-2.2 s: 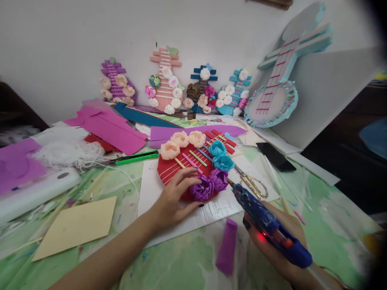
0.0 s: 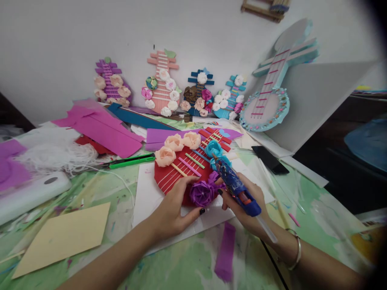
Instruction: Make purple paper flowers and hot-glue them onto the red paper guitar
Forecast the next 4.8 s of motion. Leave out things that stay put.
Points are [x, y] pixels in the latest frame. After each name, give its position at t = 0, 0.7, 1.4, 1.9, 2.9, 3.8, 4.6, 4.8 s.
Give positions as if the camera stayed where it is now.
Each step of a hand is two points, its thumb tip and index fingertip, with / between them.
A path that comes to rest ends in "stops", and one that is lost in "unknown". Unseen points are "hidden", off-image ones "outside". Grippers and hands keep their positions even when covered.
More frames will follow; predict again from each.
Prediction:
red paper guitar with flowers: [189, 160] [189, 160] [191, 163] [195, 161] [182, 136] [143, 158] [158, 171] [155, 171]
blue hot glue gun: [235, 186] [229, 188] [257, 180] [268, 175] [262, 195] [247, 195] [255, 176] [254, 176]
left hand: [200, 208]/[202, 180] [200, 207]/[203, 185] [168, 169]/[161, 168] [177, 180]/[173, 165] [185, 186]/[179, 176] [165, 188]/[160, 177] [191, 205]/[185, 196] [194, 209]/[192, 196]
right hand: [223, 192]/[222, 185] [219, 194]/[219, 186] [236, 184]/[237, 179] [243, 177]/[249, 177] [239, 193]/[240, 189] [239, 206]/[239, 202] [228, 179]/[235, 181] [220, 179]/[228, 178]

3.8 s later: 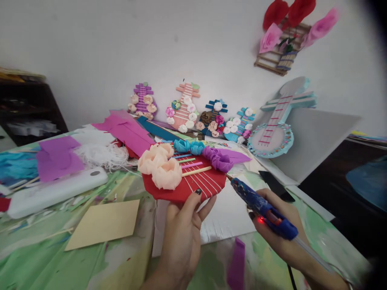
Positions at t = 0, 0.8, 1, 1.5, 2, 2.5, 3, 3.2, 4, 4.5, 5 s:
red paper guitar with flowers: [186, 165] [188, 178] [186, 178] [197, 171] [193, 169] [182, 168] [180, 173] [180, 173] [185, 176] stops
blue hot glue gun: [261, 208] [268, 193] [267, 192] [272, 190] [259, 168] [249, 165] [263, 168] [256, 170] [245, 175] [247, 174] [249, 175]
left hand: [202, 190]/[196, 182] [216, 209]/[209, 202] [219, 213]/[213, 204] [252, 245]/[237, 220] [190, 205]/[196, 180] [182, 204]/[183, 176] [181, 205]/[186, 192] [181, 206]/[187, 197] [185, 212]/[190, 198] [184, 214]/[192, 202] [186, 212]/[191, 203]
right hand: [254, 216]/[255, 213] [245, 193]/[249, 197] [239, 191]/[245, 193] [246, 186]/[252, 185] [239, 171]/[245, 167] [237, 167]/[237, 167] [262, 183]/[254, 181] [252, 185]/[248, 184] [243, 184]/[246, 187] [245, 184]/[249, 188] [246, 184]/[252, 190]

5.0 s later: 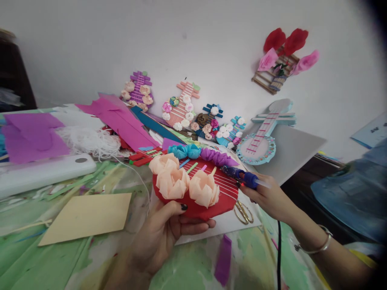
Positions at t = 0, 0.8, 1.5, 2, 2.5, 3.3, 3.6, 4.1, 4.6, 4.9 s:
red paper guitar with flowers: [189, 172] [189, 171] [190, 172] [189, 172] [189, 172] [198, 176] [201, 177] stops
blue hot glue gun: [244, 177] [245, 178] [247, 178] [249, 184] [263, 185] [269, 233] stops
left hand: [191, 207]/[196, 198] [189, 209]/[196, 199] [189, 207]/[196, 199] [189, 207]/[196, 197] [189, 208]/[196, 202] [190, 213]/[197, 213] [195, 217]/[204, 210] [196, 219]/[205, 213] stops
right hand: [241, 185]/[246, 191] [240, 185]/[247, 193] [243, 187]/[245, 191] [244, 192]/[249, 194] [260, 195]/[265, 193] [268, 202]/[264, 199] [254, 179]/[244, 174] [246, 176]/[238, 175] [245, 178]/[237, 176] [245, 180]/[235, 178]

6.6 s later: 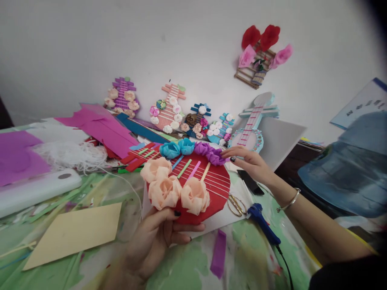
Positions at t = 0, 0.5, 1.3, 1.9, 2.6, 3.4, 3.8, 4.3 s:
red paper guitar with flowers: [181, 171] [189, 168] [189, 167] [187, 154] [178, 153] [175, 145] [179, 147] [178, 146]
left hand: [183, 214]/[185, 206] [194, 224]/[192, 205] [197, 223]/[193, 211] [172, 191]/[160, 169] [151, 175]/[149, 158] [153, 172]/[145, 155] [156, 172]/[147, 155] [156, 171]/[148, 153]
right hand: [232, 159]/[223, 158] [231, 158]/[225, 145] [230, 159]/[227, 147] [222, 162]/[226, 151] [202, 168]/[208, 162] [211, 164]/[214, 159] [214, 163]/[216, 164] [214, 163]/[216, 162]

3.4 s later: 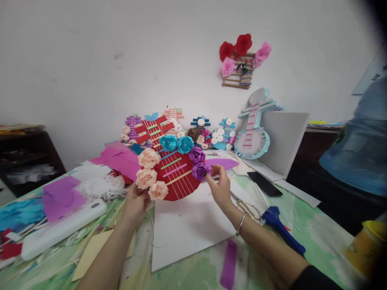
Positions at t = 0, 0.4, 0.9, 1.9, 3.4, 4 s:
right hand: [207, 174]/[210, 169] [210, 173]/[212, 173] [209, 173]/[211, 172] [214, 168]/[212, 170] [204, 181]/[204, 181] [214, 168]/[212, 163]

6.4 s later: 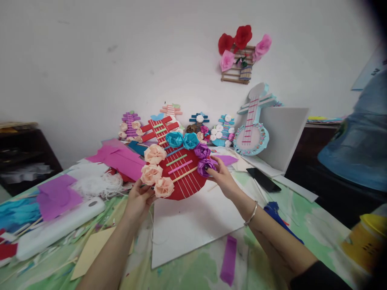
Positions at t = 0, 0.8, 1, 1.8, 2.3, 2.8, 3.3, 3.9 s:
red paper guitar with flowers: [177, 160] [176, 158] [178, 156] [187, 157] [187, 158] [186, 158] [182, 174] [174, 187]
left hand: [159, 189]/[153, 174] [157, 187]/[149, 174] [158, 187]/[149, 172] [163, 188]/[154, 169] [164, 191]/[154, 169] [165, 189]/[156, 170] [156, 188]/[156, 180] [134, 183]/[135, 177]
right hand: [206, 168]/[209, 156] [208, 169]/[209, 159] [211, 168]/[211, 159] [226, 160]/[225, 158] [223, 161]/[222, 160] [222, 161]/[222, 158] [219, 173]/[218, 167] [267, 212]/[272, 218]

